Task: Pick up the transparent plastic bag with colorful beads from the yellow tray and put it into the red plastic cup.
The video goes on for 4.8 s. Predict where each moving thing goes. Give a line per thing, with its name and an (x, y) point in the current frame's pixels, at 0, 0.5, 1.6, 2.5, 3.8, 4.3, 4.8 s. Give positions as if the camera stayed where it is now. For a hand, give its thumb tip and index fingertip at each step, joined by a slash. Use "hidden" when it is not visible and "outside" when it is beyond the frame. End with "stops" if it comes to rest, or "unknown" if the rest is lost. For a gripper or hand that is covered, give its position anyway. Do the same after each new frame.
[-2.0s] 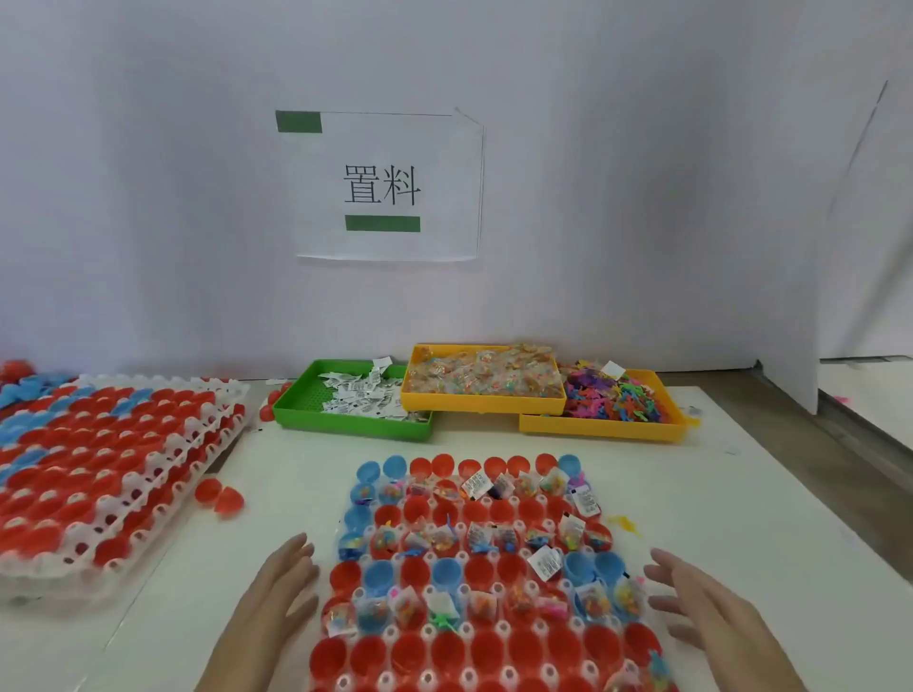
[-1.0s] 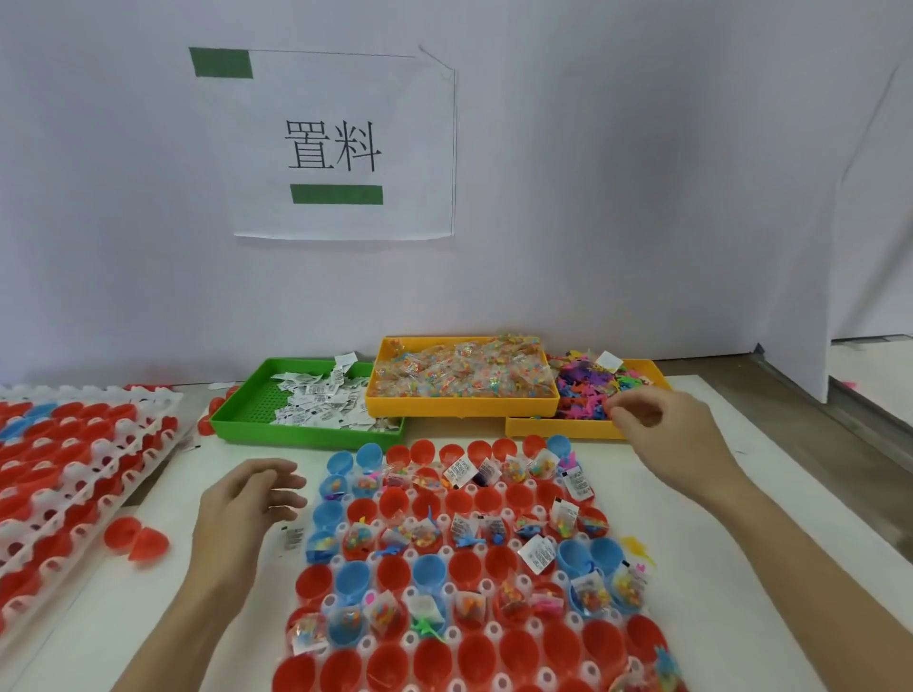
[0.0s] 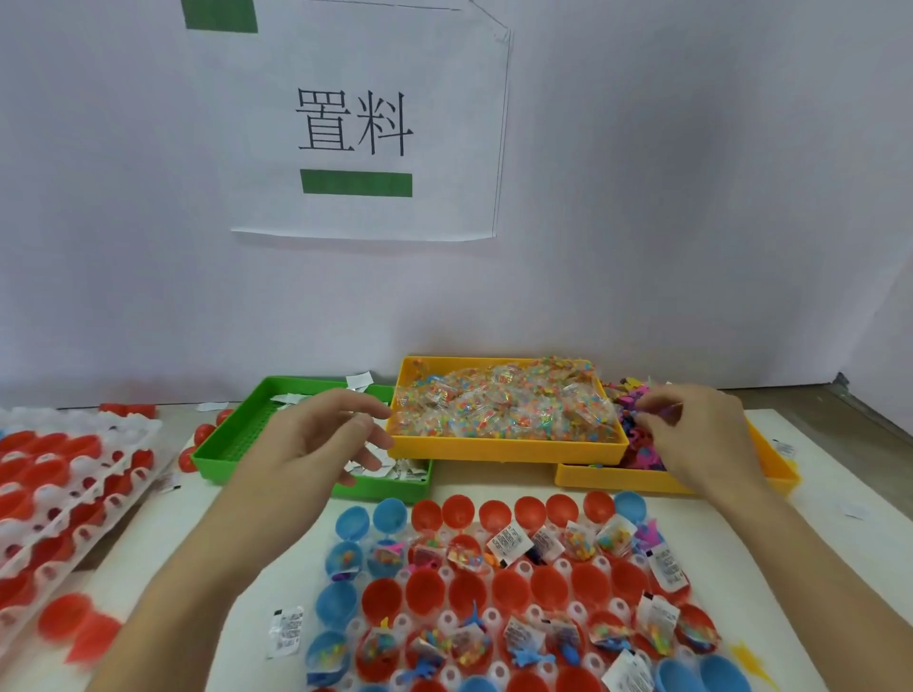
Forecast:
clear bag of colorful beads: hidden (431, 398) (470, 386) (549, 409) (344, 427) (326, 430) (318, 415)
small blue plastic toy: hidden hidden (653, 410) (585, 415) (348, 418) (328, 419) (316, 410)
left hand: (363, 416)/(394, 417) (425, 405)/(435, 408) (472, 391)/(471, 361) (551, 414)/(567, 408) (337, 418)/(339, 420) (322, 419)/(324, 419) (302, 408)/(307, 407)
right hand: (640, 412)/(636, 409) (655, 402)/(660, 401) (651, 408)/(663, 341) (590, 402)/(573, 340) (406, 392)/(404, 407) (360, 424)/(353, 413) (360, 394)/(354, 406)

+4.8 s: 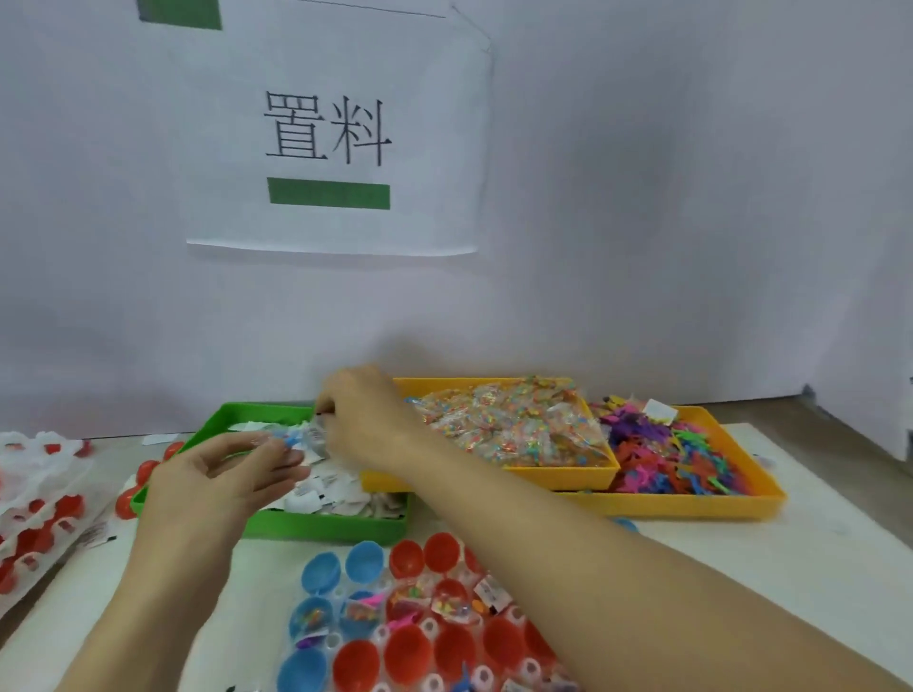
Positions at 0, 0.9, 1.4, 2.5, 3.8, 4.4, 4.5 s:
clear bag of colorful beads: (295, 447) (401, 441) (358, 436) (343, 438) (502, 441) (515, 451) (514, 451)
small blue plastic toy: (292, 441) (400, 429) (359, 427) (343, 429) (504, 429) (515, 440) (514, 440)
small white printed packet: (320, 424) (454, 394) (356, 412) (340, 428) (502, 445) (521, 468) (517, 464)
left hand: (277, 439)/(283, 438) (390, 432)/(395, 433) (352, 427)/(358, 426) (333, 425)/(341, 425) (513, 440)/(509, 430) (545, 466)/(552, 446) (539, 484)/(550, 448)
right hand: (341, 420)/(336, 435) (439, 399)/(438, 410) (340, 387)/(347, 389) (367, 392)/(346, 364) (488, 452)/(510, 349) (499, 464)/(494, 384) (498, 462)/(496, 384)

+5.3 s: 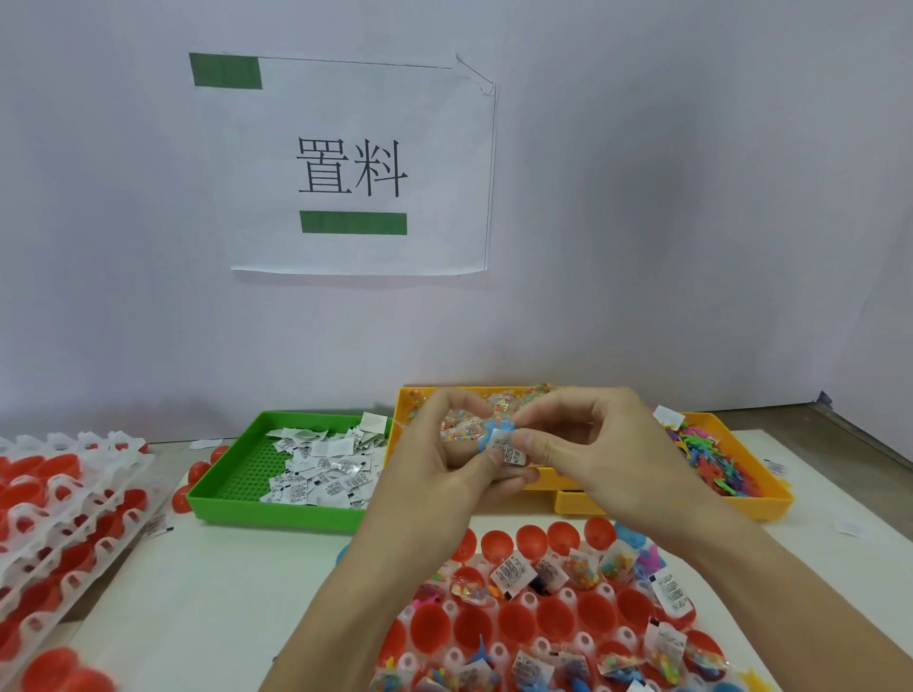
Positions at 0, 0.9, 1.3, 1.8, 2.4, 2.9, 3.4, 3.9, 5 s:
clear bag of colorful beads: (492, 441) (504, 445) (522, 501) (571, 604) outside outside outside outside outside
small blue plastic toy: (495, 431) (502, 436) (517, 486) (562, 580) outside outside outside outside outside
small white printed packet: (512, 454) (511, 453) (527, 500) (578, 604) outside outside outside outside outside
left hand: (508, 443)/(500, 417) (503, 446)/(510, 437) (524, 498)/(525, 493) (567, 611)/(578, 599) outside outside outside outside outside
right hand: (509, 434)/(507, 431) (508, 435)/(497, 432) (526, 482)/(520, 483) (583, 593)/(570, 582) outside outside outside outside outside

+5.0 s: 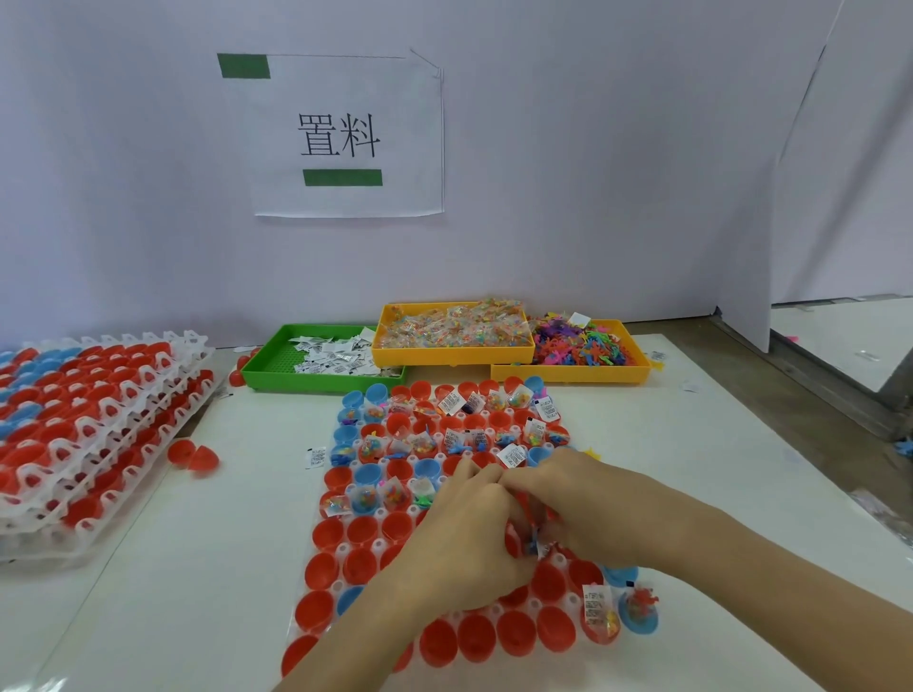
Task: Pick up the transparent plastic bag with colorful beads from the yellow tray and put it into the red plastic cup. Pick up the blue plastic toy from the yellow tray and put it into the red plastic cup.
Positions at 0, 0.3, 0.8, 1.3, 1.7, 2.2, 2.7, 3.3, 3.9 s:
left hand: (545, 547)/(545, 536) (549, 536)/(540, 530) (546, 534)/(533, 527) (531, 526)/(538, 520) (553, 532)/(534, 526) (534, 534)/(528, 527) (526, 538)/(518, 528) (522, 523)/(514, 512) (364, 388)/(373, 390)
right hand: (533, 519)/(495, 497) (532, 519)/(503, 503) (531, 530)/(528, 517) (533, 518)/(520, 508) (536, 514)/(528, 522) (540, 511)/(522, 514) (538, 514)/(505, 502) (545, 477)/(527, 478) (526, 357)/(515, 364)

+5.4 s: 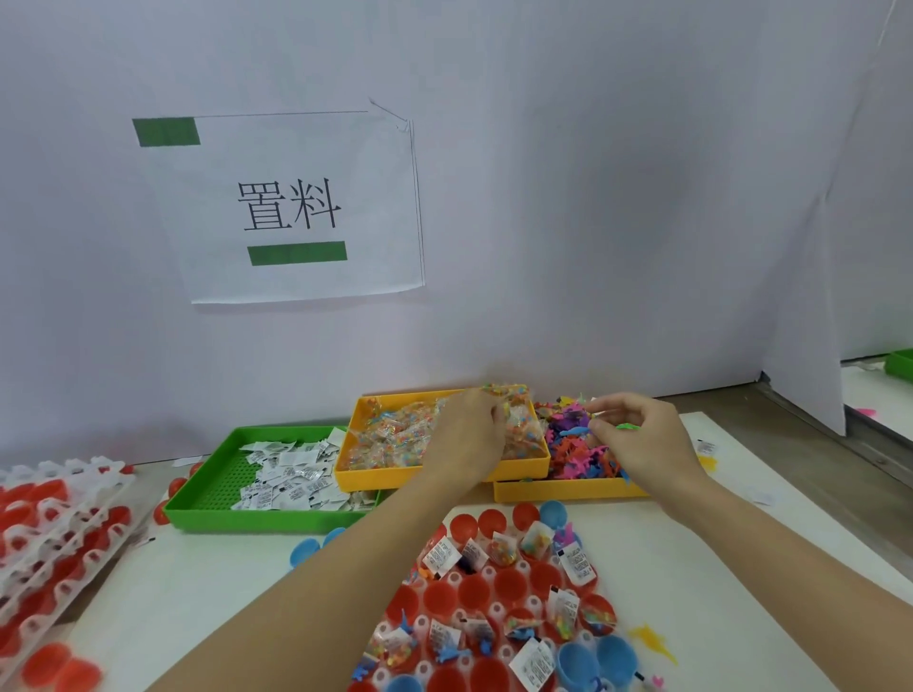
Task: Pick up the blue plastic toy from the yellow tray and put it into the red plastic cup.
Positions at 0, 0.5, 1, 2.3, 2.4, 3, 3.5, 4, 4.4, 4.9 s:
clear bag of colorful beads: (506, 412) (486, 436) (471, 447) (258, 495) (263, 493) (272, 489) (314, 470) (338, 478) (348, 477) (356, 481)
small blue plastic toy: (582, 427) (530, 424) (474, 436) (259, 488) (263, 486) (270, 482) (306, 463) (331, 474) (341, 474) (346, 474)
small white printed packet: hidden hidden hidden hidden hidden (299, 456) (322, 465) (342, 474) (351, 476) (364, 477)
left hand: (492, 403)/(487, 439) (478, 431)/(497, 442) (491, 450)/(484, 440) (249, 475)/(256, 474) (251, 470)/(258, 469) (262, 468)/(267, 467) (321, 460)/(324, 460) (345, 474)/(348, 465) (354, 468)/(357, 464) (357, 478)/(361, 470)
right hand: (596, 421)/(584, 411) (551, 414)/(548, 403) (496, 430)/(492, 430) (311, 448)/(308, 447) (308, 450)/(307, 451) (303, 446)/(301, 443) (323, 456)/(314, 466) (350, 475)/(330, 479) (360, 473)/(340, 479) (359, 479)/(361, 462)

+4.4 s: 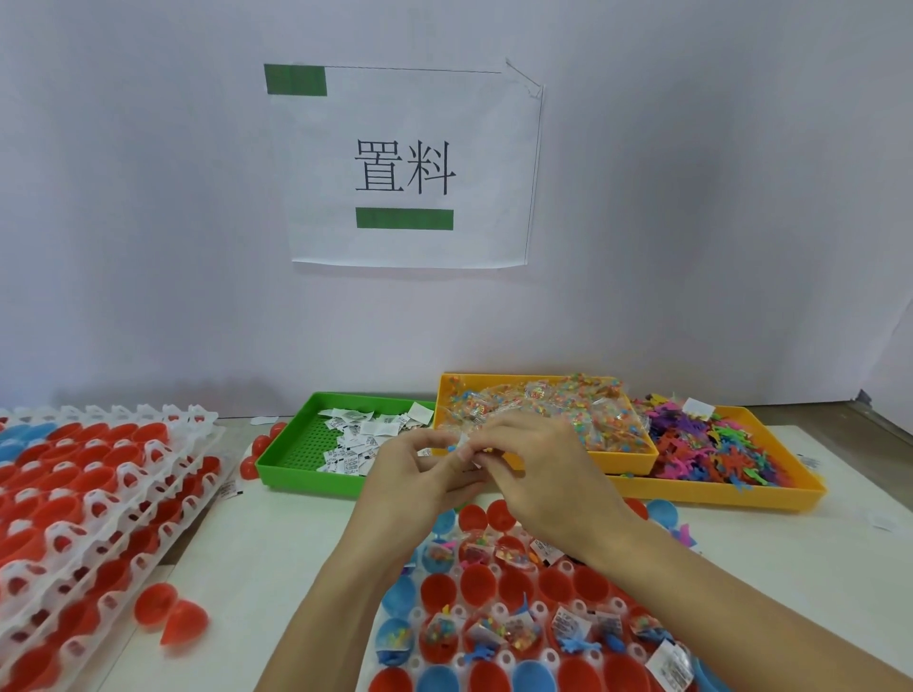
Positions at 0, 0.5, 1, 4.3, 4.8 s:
clear bag of colorful beads: (465, 451) (472, 456) (491, 460) outside outside
small blue plastic toy: (458, 447) (462, 447) (485, 447) hidden hidden
small white printed packet: (468, 449) (481, 453) (494, 457) outside outside
left hand: (476, 442)/(470, 438) (474, 452)/(479, 445) (475, 459)/(488, 445) outside outside
right hand: (478, 448)/(458, 452) (477, 454)/(475, 437) (488, 468)/(487, 465) outside unknown

